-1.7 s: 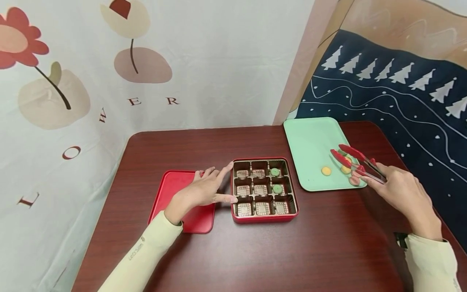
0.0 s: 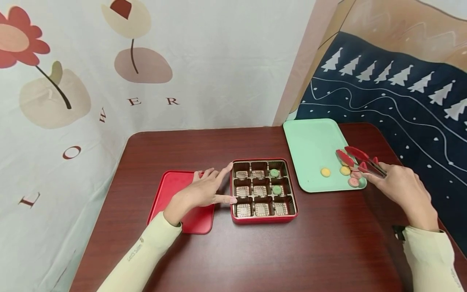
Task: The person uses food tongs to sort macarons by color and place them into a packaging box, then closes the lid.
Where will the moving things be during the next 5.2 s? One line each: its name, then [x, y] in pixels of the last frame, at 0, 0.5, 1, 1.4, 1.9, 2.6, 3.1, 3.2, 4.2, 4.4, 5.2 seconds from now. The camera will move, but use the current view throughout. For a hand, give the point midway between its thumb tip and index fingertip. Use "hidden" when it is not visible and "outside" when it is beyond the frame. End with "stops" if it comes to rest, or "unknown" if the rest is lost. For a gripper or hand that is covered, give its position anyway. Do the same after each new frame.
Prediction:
red food tongs: [363, 165] [361, 164] [355, 162] [351, 165] [339, 169] [334, 175] [330, 180] [330, 181] [324, 193] [324, 193] [324, 202]
green macaron: [344, 152] [341, 152] [333, 148] [324, 150] [310, 154] [302, 159] [296, 165] [296, 166] [287, 182] [287, 182] [285, 192]
right hand: [365, 170] [362, 170] [359, 169] [354, 173] [345, 177] [340, 183] [336, 189] [335, 190] [331, 202] [332, 203] [330, 210]

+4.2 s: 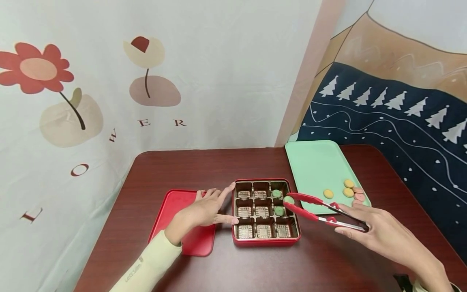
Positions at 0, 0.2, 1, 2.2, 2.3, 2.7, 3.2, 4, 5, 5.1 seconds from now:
red food tongs: [326, 212] [327, 212] [327, 222] [328, 229] [328, 229] [327, 232] [327, 233] [326, 232] [334, 228] [335, 226]
green macaron: [289, 200] [289, 201] [287, 211] [288, 221] [288, 221] [288, 224] [287, 226] [284, 226] stops
right hand: [334, 222] [335, 222] [334, 230] [333, 236] [333, 237] [332, 240] [332, 241] [330, 242] [340, 236] [341, 235]

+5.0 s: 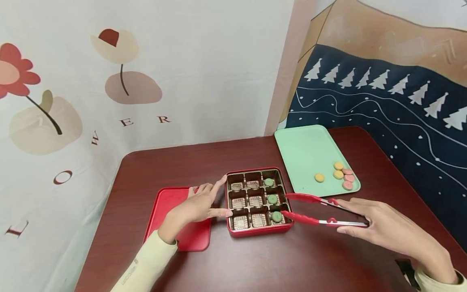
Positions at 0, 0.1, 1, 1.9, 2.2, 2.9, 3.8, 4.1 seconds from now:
red food tongs: [326, 212] [327, 210] [343, 207] [355, 204] [357, 203] [367, 199] [375, 197] [377, 196]
right hand: [333, 219] [333, 218] [350, 216] [363, 211] [367, 210] [376, 209] [383, 207] [385, 205]

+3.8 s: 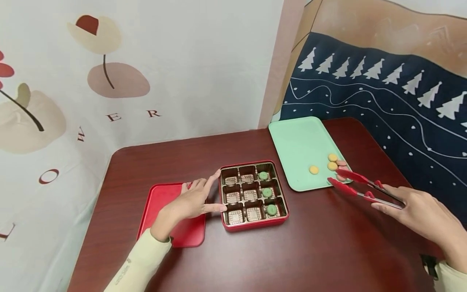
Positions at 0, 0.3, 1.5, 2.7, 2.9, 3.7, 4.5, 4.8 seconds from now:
red food tongs: [369, 189] [371, 188] [369, 185] [355, 182] [353, 182] [343, 183] [329, 186] [322, 189]
pink macaron: [341, 178] [341, 178] [340, 177] [322, 171] [318, 171] [307, 172] [291, 176] [284, 180]
right hand: [376, 199] [378, 197] [376, 193] [363, 191] [359, 190] [349, 192] [336, 196] [329, 197]

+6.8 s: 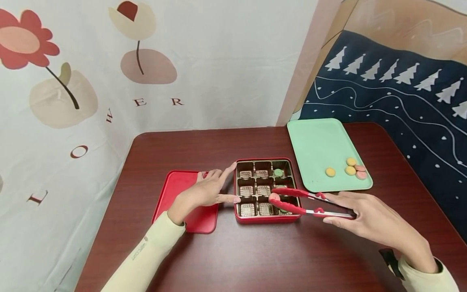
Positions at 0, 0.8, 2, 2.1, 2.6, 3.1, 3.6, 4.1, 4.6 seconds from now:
red food tongs: [314, 204] [310, 209] [312, 205] [315, 203] [329, 199] [342, 197] [350, 194] [355, 193] [362, 191]
pink macaron: [274, 198] [271, 204] [267, 208] stops
right hand: [319, 211] [314, 217] [318, 213] [323, 211] [335, 207] [348, 207] [357, 206] [361, 204] [367, 202]

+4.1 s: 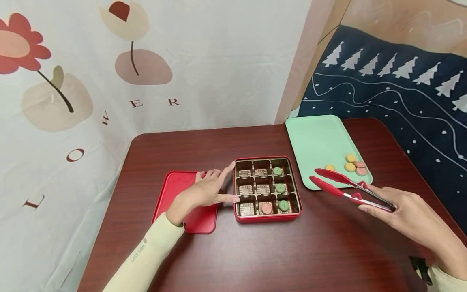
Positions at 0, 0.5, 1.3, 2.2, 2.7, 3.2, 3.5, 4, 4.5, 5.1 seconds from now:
red food tongs: [355, 191] [362, 188] [373, 189] [389, 185] [396, 182] [394, 181] [393, 179] [392, 176] [390, 173] [387, 170]
right hand: [361, 201] [367, 199] [378, 198] [397, 195] [401, 192] [402, 190] [400, 190] [398, 185] [396, 182] [393, 176]

